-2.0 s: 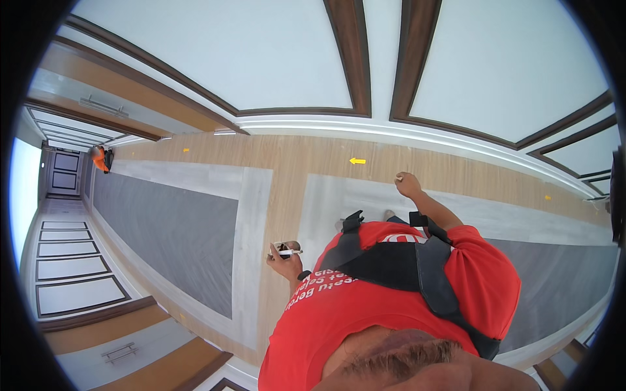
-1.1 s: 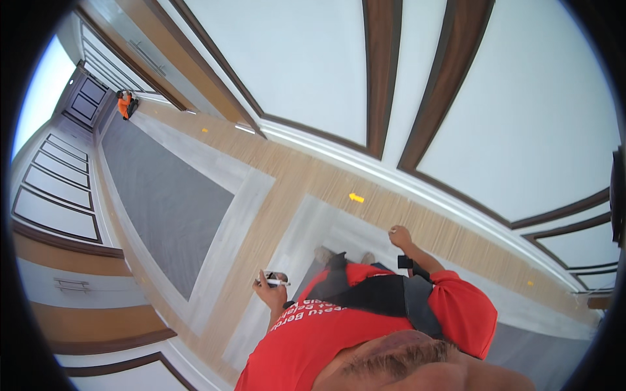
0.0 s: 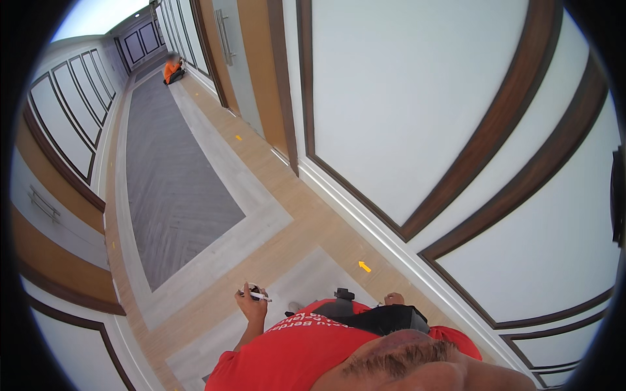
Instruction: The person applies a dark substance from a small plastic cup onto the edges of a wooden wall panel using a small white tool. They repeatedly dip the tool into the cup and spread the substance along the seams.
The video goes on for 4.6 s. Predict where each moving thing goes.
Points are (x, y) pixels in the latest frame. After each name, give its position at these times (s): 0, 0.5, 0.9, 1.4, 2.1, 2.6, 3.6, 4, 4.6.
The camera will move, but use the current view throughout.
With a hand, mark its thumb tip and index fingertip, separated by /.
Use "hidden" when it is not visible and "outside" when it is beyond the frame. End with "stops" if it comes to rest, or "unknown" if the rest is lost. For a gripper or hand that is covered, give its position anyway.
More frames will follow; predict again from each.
small clear plastic cup: (255, 292) (234, 284) (229, 265) (228, 213) (237, 175) (237, 168) (244, 172) (247, 166) (251, 167)
small white applicator tool: (259, 296) (235, 287) (230, 267) (229, 214) (237, 178) (237, 170) (244, 174) (247, 168) (252, 169)
left hand: (262, 291)/(246, 284) (238, 282)/(221, 275) (231, 263)/(216, 257) (232, 210)/(215, 206) (239, 178)/(230, 166) (238, 171)/(232, 159) (247, 174)/(238, 163) (250, 169)/(241, 157) (256, 168)/(246, 161)
right hand: (384, 297)/(386, 296) (357, 273)/(360, 273) (352, 255)/(353, 257) (351, 208)/(353, 208) (347, 214)/(348, 216) (332, 208)/(335, 210) (339, 197)/(341, 198) (343, 206)/(345, 207) (347, 196)/(350, 198)

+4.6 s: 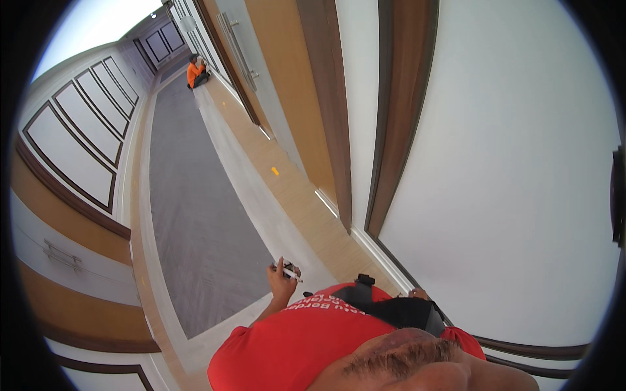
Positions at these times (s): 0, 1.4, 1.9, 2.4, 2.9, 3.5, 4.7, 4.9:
small clear plastic cup: (290, 270) (281, 268) (305, 250) (322, 233) (314, 233) (299, 239) (319, 189) (321, 179)
small white applicator tool: (291, 274) (282, 271) (303, 254) (322, 239) (313, 241) (296, 241) (341, 166) (343, 157)
left hand: (296, 272)/(281, 260) (288, 272)/(272, 257) (310, 252)/(297, 233) (332, 240)/(323, 214) (316, 244)/(316, 216) (300, 249)/(305, 220) (334, 202)/(303, 160) (335, 195)/(302, 149)
right hand: (409, 292)/(412, 291) (396, 289)/(399, 287) (372, 254)/(376, 243) (339, 244)/(336, 226) (327, 246)/(312, 241) (308, 252)/(293, 250) (342, 168)/(350, 161) (343, 159)/(353, 154)

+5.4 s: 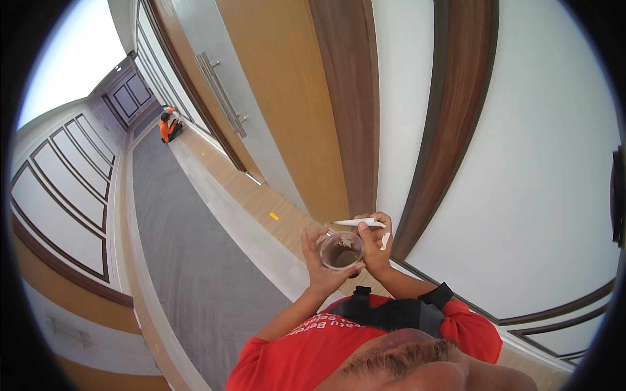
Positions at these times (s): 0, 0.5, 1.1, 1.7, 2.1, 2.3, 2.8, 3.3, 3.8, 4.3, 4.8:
small clear plastic cup: (341, 251) (324, 255) (349, 246) (353, 236) (351, 236) (352, 237) (352, 236) (346, 232) (341, 228) (335, 237) (303, 263)
small white applicator tool: (361, 223) (345, 230) (366, 216) (386, 217) (365, 225) (362, 228) (363, 223) (369, 218) (367, 198) (412, 49) hidden
left hand: (364, 268)/(302, 229) (346, 268)/(294, 237) (371, 253)/(347, 230) (376, 244)/(343, 217) (368, 241)/(340, 219) (369, 241)/(342, 219) (367, 240)/(342, 218) (364, 238)/(333, 217) (364, 232)/(329, 212) (357, 240)/(324, 222) (323, 259)/(291, 253)
right hand: (361, 225)/(371, 217) (345, 236)/(356, 227) (367, 222)/(376, 209) (386, 224)/(388, 204) (369, 233)/(362, 217) (370, 231)/(358, 220) (374, 226)/(360, 215) (373, 223)/(367, 208) (377, 189)/(372, 191) (421, 54)/(419, 41) outside

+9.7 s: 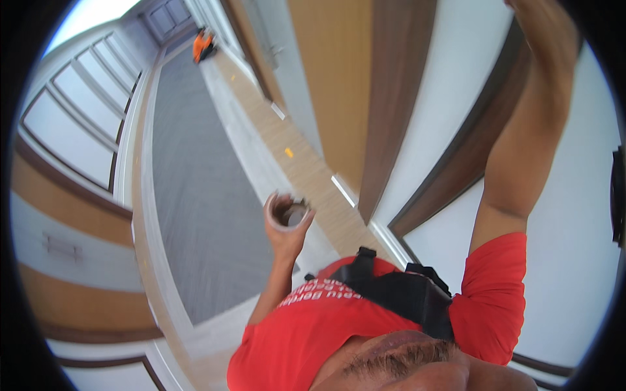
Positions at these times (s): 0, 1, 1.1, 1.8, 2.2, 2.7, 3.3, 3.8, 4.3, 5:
small clear plastic cup: (289, 212) (322, 208) (323, 207) (321, 205) (312, 201) (318, 199) (322, 187) (327, 193) (326, 195) (314, 195)
small white applicator tool: hidden (324, 203) (322, 201) (324, 196) (347, 173) (369, 134) (360, 174) (356, 183) (367, 181) (514, 3)
left hand: (315, 210)/(281, 190) (337, 213)/(309, 187) (338, 213)/(309, 187) (339, 210)/(309, 183) (338, 209)/(299, 181) (344, 208)/(307, 177) (351, 199)/(312, 165) (353, 205)/(317, 171) (352, 205)/(315, 175) (336, 202)/(306, 177)

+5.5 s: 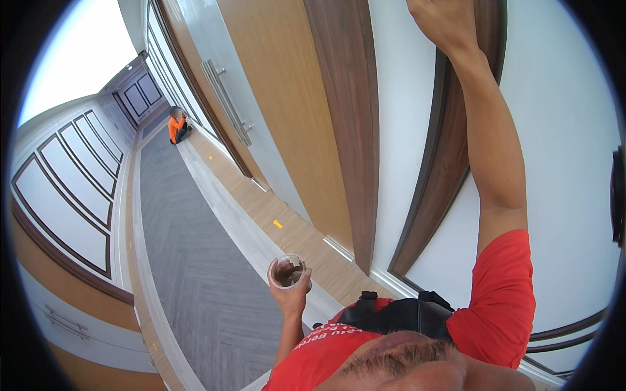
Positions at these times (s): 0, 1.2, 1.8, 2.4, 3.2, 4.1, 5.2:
small clear plastic cup: (289, 271) (288, 276) (285, 279) (287, 280) (286, 283) hidden (284, 283)
right hand: outside outside outside outside outside (405, 13)/(403, 13) (405, 8)/(407, 5)

